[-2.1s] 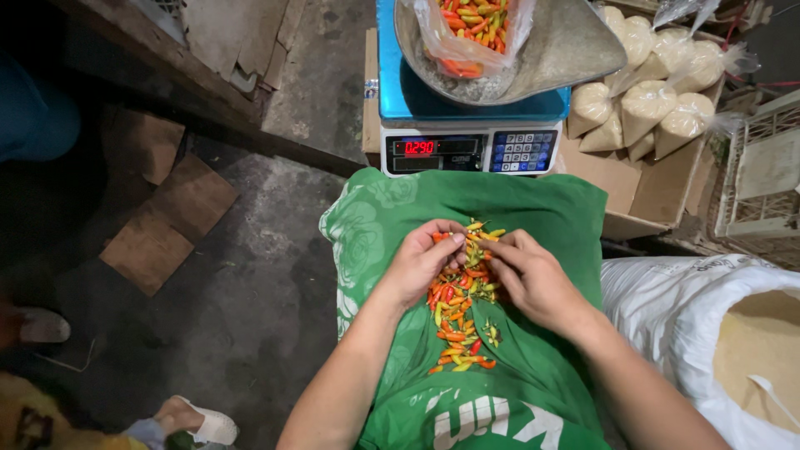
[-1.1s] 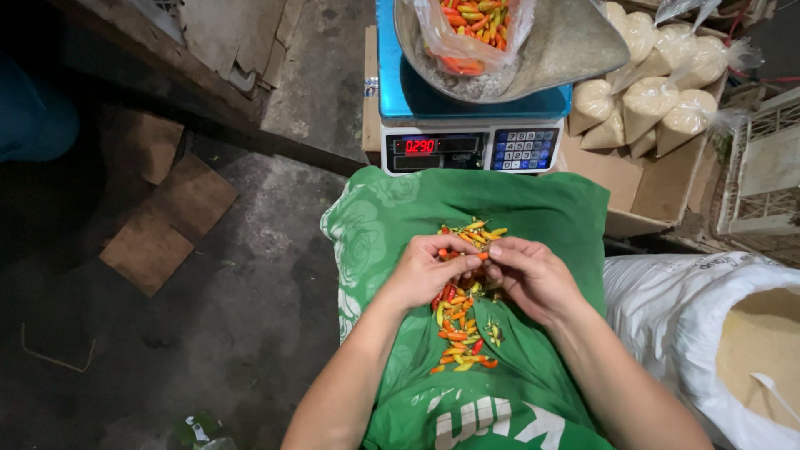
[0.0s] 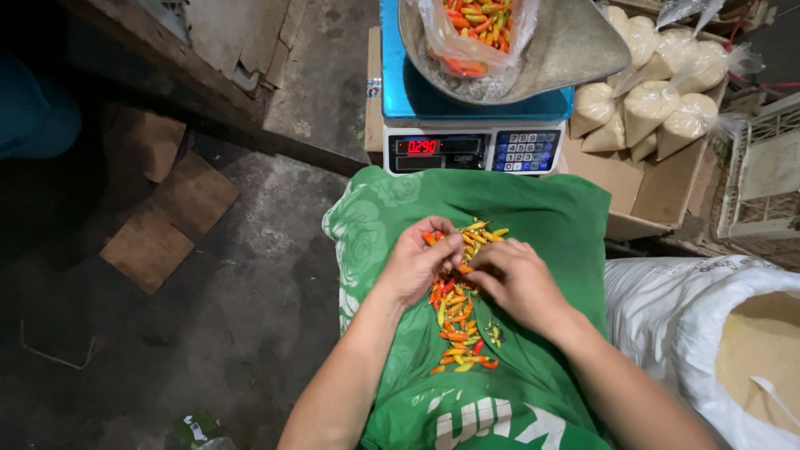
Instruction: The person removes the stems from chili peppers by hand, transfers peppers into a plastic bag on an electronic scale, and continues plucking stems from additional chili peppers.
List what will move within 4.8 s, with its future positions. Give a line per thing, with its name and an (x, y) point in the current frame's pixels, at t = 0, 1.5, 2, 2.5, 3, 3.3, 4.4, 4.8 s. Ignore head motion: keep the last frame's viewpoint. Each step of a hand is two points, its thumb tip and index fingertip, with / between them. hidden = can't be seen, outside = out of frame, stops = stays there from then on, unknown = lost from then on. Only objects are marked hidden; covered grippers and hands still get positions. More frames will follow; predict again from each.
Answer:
handful of chili peppers: (432, 238) (435, 313) (413, 290) (432, 301) (445, 311) (437, 305) (436, 302) (446, 312)
left hand: (453, 235)/(455, 234) (449, 305)/(459, 311) (407, 271)/(416, 269) (452, 304)/(455, 287) (471, 317)/(474, 311) (440, 290)/(454, 283) (441, 287)/(453, 284) (477, 317)/(475, 309)
right hand: (472, 282)/(476, 268) (488, 300)/(478, 290) (435, 236)/(438, 232) (480, 296)/(476, 284) (492, 301)/(487, 312) (500, 288)/(493, 272) (504, 258)/(505, 247) (491, 317)/(493, 308)

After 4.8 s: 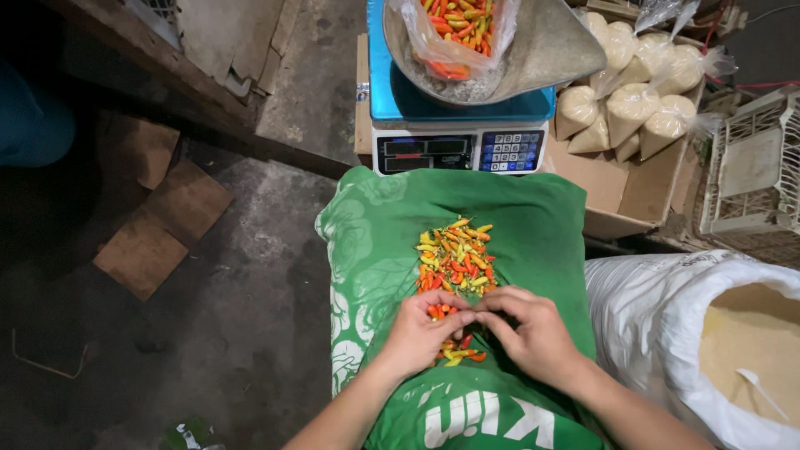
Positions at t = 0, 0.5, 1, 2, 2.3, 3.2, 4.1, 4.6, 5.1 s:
handful of chili peppers: (439, 311) (426, 303) (426, 292) (417, 292) (410, 284) (427, 301) (434, 303) (424, 293) (420, 299)
left hand: (469, 315)/(468, 308) (423, 281)/(439, 282) (447, 289)/(451, 277) (426, 276)/(435, 273) (427, 283)/(431, 274) (454, 308)/(457, 300) (459, 313)/(456, 292) (443, 296)/(455, 282) (412, 273)/(435, 274)
right hand: (483, 315)/(485, 306) (481, 271)/(488, 255) (476, 297)/(476, 282) (460, 322)/(457, 301) (452, 331)/(452, 317) (472, 288)/(462, 292) (470, 305)/(467, 292) (474, 313)/(461, 297) (441, 360)/(441, 345)

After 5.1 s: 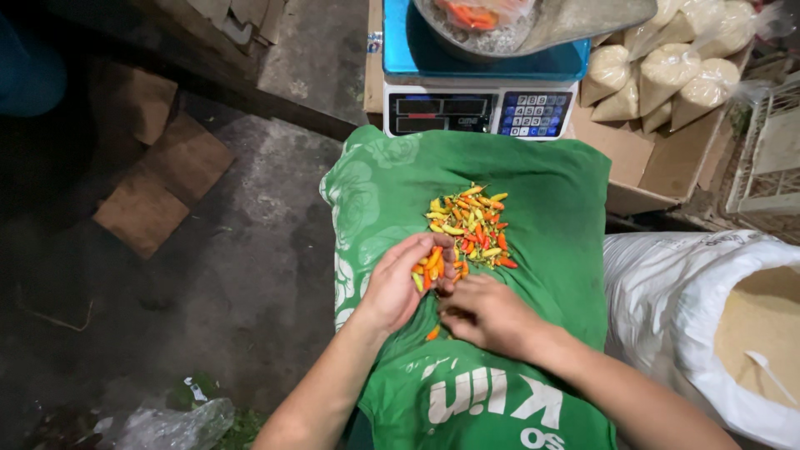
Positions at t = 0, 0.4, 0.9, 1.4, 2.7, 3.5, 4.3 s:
handful of chili peppers: (430, 267) (442, 269) (428, 269) (441, 267) (416, 263) (422, 249) (408, 253)
left hand: (422, 240)/(447, 242) (457, 260)/(472, 254) (428, 244)/(443, 243) (457, 257)/(467, 254) (439, 253)/(451, 248) (443, 244)/(450, 236) (407, 225)/(421, 224)
right hand: (449, 329)/(449, 315) (475, 268)/(471, 255) (453, 316)/(454, 295) (482, 276)/(480, 255) (470, 266)/(481, 264) (479, 245)/(475, 236) (457, 260)/(445, 240)

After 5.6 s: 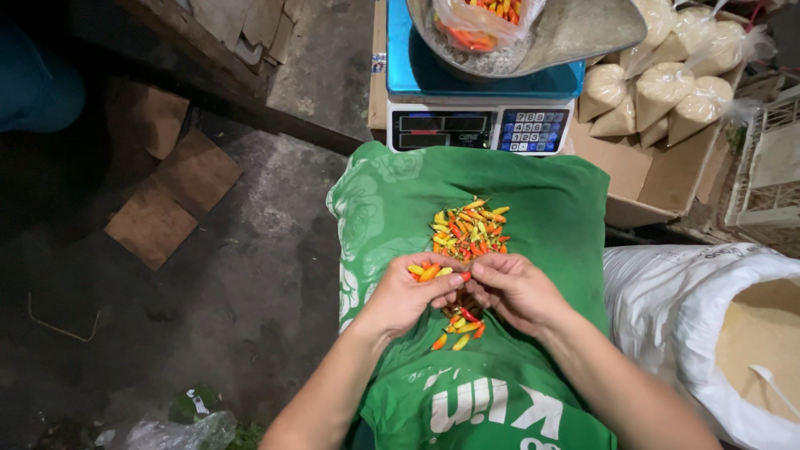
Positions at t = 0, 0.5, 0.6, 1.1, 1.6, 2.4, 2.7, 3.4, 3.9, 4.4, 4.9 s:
handful of chili peppers: (429, 273) (428, 275) (414, 274) (410, 275) (432, 272) (426, 277) (438, 283) (435, 285) (441, 283) stops
left hand: (458, 278)/(464, 270) (453, 278)/(459, 270) (440, 278)/(446, 268) (426, 261)/(437, 248) (460, 268)/(466, 265) (444, 260)/(453, 253) (455, 272)/(466, 264) (453, 270)/(466, 261) (431, 249)/(460, 259) (471, 289)/(471, 274) (468, 297)/(469, 283)
right hand: (477, 267)/(470, 280) (495, 249)/(489, 266) (488, 255)/(478, 259) (443, 284)/(441, 265) (482, 275)/(482, 265) (470, 321)/(465, 303) (490, 295)/(482, 280) (496, 281)/(484, 268) (482, 343)/(483, 329) (491, 295)/(482, 279) (488, 282)/(481, 290)

